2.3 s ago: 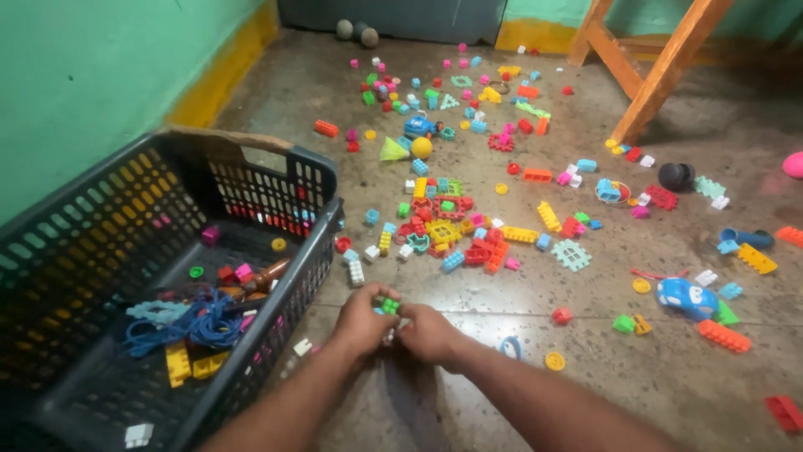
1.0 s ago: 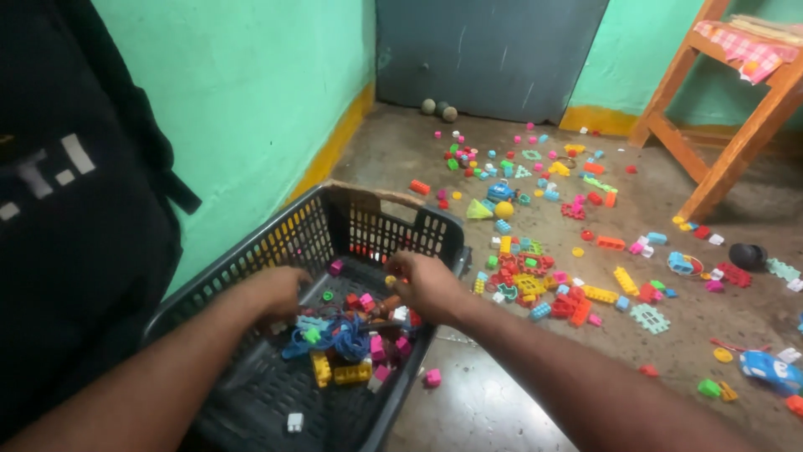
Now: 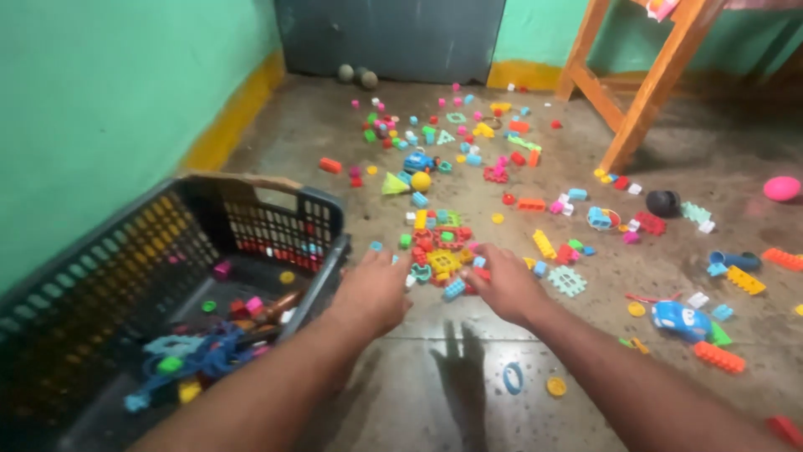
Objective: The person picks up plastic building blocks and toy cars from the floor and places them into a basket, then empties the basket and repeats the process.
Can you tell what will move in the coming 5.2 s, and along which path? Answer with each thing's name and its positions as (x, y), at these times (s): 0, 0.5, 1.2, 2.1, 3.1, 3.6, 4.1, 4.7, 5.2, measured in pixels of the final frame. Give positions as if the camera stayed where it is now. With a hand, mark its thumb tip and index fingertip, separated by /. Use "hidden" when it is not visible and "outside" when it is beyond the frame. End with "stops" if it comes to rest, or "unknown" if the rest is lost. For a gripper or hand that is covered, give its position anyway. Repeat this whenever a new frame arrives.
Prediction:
handful of red and orange blocks: (480, 280) (480, 280) (450, 297) (449, 291) (285, 241) (289, 255) (276, 258) (247, 267) (224, 275)
left hand: (408, 300)/(407, 263) (364, 331)/(382, 267) (382, 317)/(386, 304) (405, 312)/(404, 299) (186, 266)/(178, 241) (190, 268)/(182, 244) (201, 267)/(191, 249) (270, 231)/(247, 218) (409, 296)/(409, 251)
right hand: (466, 275)/(478, 249) (471, 305)/(487, 252) (436, 327)/(432, 291) (443, 304)/(447, 283) (264, 249)/(274, 230) (257, 251)/(269, 221) (256, 224)/(279, 216) (354, 223)/(374, 207) (456, 277)/(470, 257)

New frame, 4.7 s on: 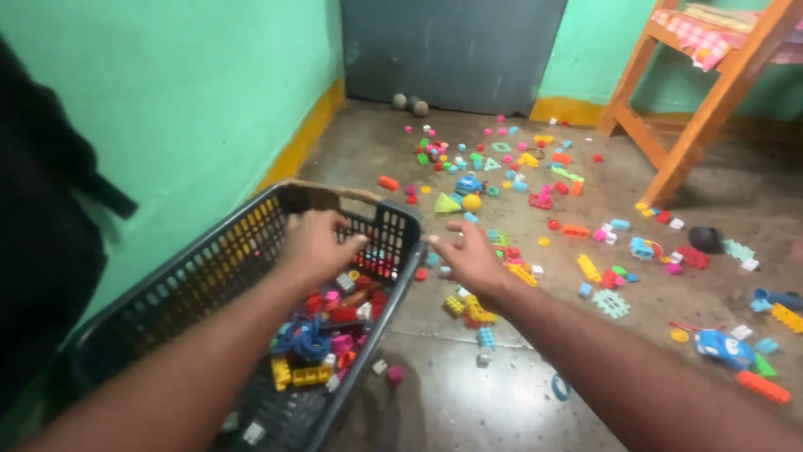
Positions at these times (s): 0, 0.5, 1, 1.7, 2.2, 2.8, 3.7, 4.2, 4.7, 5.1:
handful of red and orange blocks: (327, 270) (304, 274) stops
yellow lattice piece: (472, 308) (472, 308) (466, 312) (484, 318) (468, 242) (328, 320) stops
short yellow block: hidden hidden (438, 309) (435, 324) (403, 240) (273, 265) (268, 300) stops
small pink block: (395, 374) (395, 374) (395, 374) (395, 374) (395, 374) (395, 374) (395, 374) (414, 363) (434, 351) (451, 341)
left hand: (362, 242)/(341, 229) (475, 310)/(475, 269) (450, 361)/(455, 296) (452, 332)/(449, 318) (416, 256)/(423, 240) (275, 276)/(276, 252) (435, 315)/(433, 289) (398, 371)/(400, 348) (393, 360)/(396, 364) (446, 349)/(449, 339)
right hand: (434, 240)/(448, 227) (514, 297)/(527, 280) (459, 365)/(460, 305) (493, 325)/(492, 316) (475, 249)/(471, 244) (350, 251)/(355, 230) (470, 280)/(476, 269) (488, 342)/(490, 313) (484, 359)/(471, 352) (484, 361)/(480, 348)

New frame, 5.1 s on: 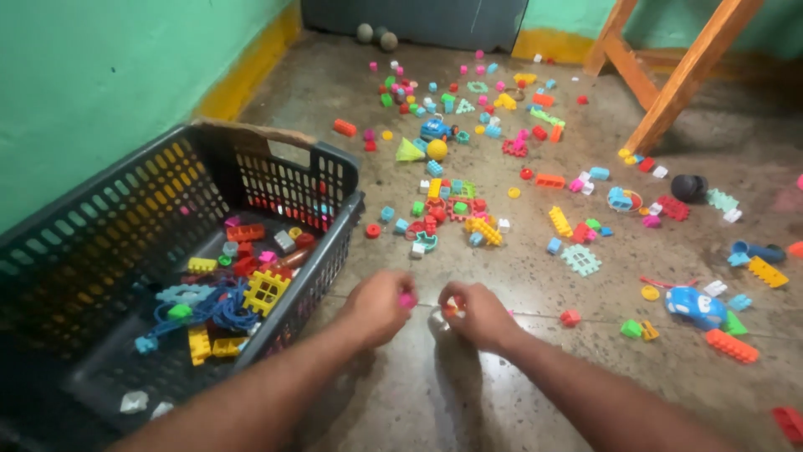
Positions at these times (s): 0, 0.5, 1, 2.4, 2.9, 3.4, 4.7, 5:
small pink block: (406, 300) (268, 172) (183, 245) hidden hidden hidden hidden hidden
red and yellow round toy piece: (453, 305) (337, 179) hidden hidden hidden hidden hidden hidden
blue plastic ring: (521, 348) (521, 348) hidden (518, 325) (501, 296) (478, 258) hidden hidden
small yellow disc: hidden (420, 302) hidden hidden hidden (436, 211) hidden hidden
left hand: (404, 307)/(408, 297) (289, 185)/(289, 170) (196, 246)/(209, 215) (425, 308)/(453, 279) (436, 311)/(433, 312) (438, 228)/(445, 215) (478, 261)/(476, 228) (550, 319)/(547, 289)
right hand: (448, 318)/(444, 304) (341, 198)/(333, 169) (262, 234)/(254, 200) (512, 351)/(496, 290) (501, 323)/(499, 313) (461, 247)/(463, 240) (547, 240)/(549, 216) (582, 293)/(582, 265)

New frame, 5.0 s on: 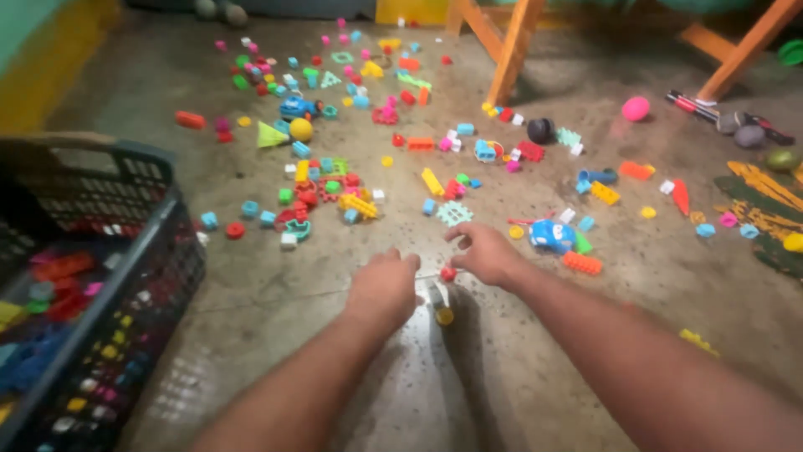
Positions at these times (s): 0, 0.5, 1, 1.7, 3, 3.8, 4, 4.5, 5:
black plastic basket: (82, 289) (82, 289) (82, 289) (82, 289) (43, 335) (116, 120) (136, 77) (136, 49) (112, 89)
small red block: (448, 274) (448, 274) (374, 241) (231, 177) hidden hidden hidden hidden hidden
green block with small yellow piece: (498, 275) (498, 275) (491, 273) (324, 178) hidden hidden hidden hidden hidden
left hand: (419, 302)/(413, 272) (447, 351)/(452, 269) (440, 320)/(445, 309) (233, 200)/(250, 177) outside outside outside outside/(9, 72) (10, 114)/outside
right hand: (453, 265)/(451, 238) (494, 292)/(502, 261) (488, 284)/(486, 272) (335, 162)/(329, 164) (110, 296)/(192, 250) (244, 94)/(241, 82) (280, 64)/(277, 59) (249, 53)/(255, 45) (217, 115)/(236, 93)

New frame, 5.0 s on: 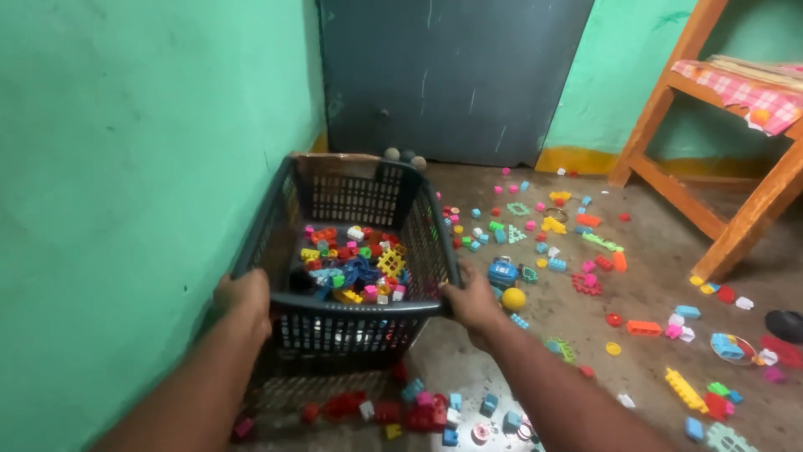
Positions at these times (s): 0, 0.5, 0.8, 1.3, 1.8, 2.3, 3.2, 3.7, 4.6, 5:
black plastic basket: (348, 254) (334, 245) (341, 244) (368, 259) (348, 282) stops
handful of red, white and orange pieces: (358, 407) (358, 407) (358, 407) (358, 407) (358, 407) (359, 418) (357, 292) (342, 312) (359, 295) (333, 296)
handful of red and blue blocks: (425, 408) (425, 408) (425, 408) (425, 408) (425, 408) (393, 408) (444, 287) (423, 298) (389, 278) (399, 280)
left hand: (263, 277)/(246, 267) (260, 286)/(235, 284) (271, 276)/(238, 274) (274, 275)/(279, 279) (329, 403)/(312, 379) (347, 416)/(352, 399) (366, 302)/(358, 267) (354, 311)/(352, 285) (360, 276)/(371, 277) (329, 276)/(340, 270)
right hand: (440, 286)/(455, 260) (436, 279)/(441, 258) (440, 286)/(445, 266) (445, 282)/(458, 263) (417, 363)/(426, 351) (390, 423)/(382, 399) (457, 257)/(434, 261) (394, 285)/(396, 291) (371, 282)/(360, 264) (384, 288)/(379, 260)

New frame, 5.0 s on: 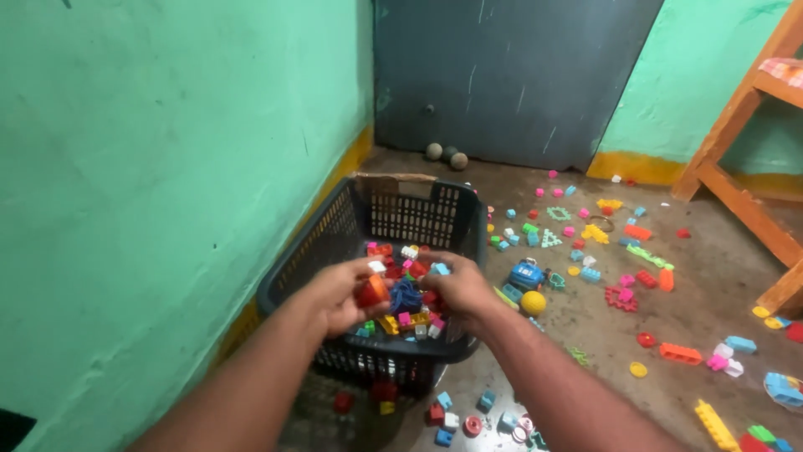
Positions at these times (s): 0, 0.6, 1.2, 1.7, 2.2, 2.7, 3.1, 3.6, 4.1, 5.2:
handful of red, white and orange pieces: (373, 286) (343, 281) (361, 325) hidden hidden hidden hidden hidden hidden hidden
small red and yellow blocks: (385, 397) (385, 397) (385, 397) (385, 397) (385, 397) (385, 397) (393, 425) (430, 392) (371, 273) hidden
small blue, white and red blocks: (443, 419) (443, 419) (443, 419) (443, 419) (443, 419) (443, 419) (447, 432) (482, 377) (442, 268) hidden
left hand: (371, 267)/(381, 262) (337, 262)/(341, 268) (349, 266)/(346, 265) (413, 285)/(399, 272) (409, 328)/(420, 322) (396, 434)/(402, 390) (386, 421)/(393, 413) (433, 398)/(434, 381) (375, 256)/(373, 250) (348, 267)/(337, 262)
right hand: (421, 283)/(419, 256) (426, 264)/(428, 265) (432, 279)/(430, 265) (434, 275)/(454, 256) (498, 309)/(514, 305) (457, 443)/(441, 386) outside/(430, 433) (478, 353)/(475, 344) (435, 261)/(435, 251) (407, 267)/(412, 250)

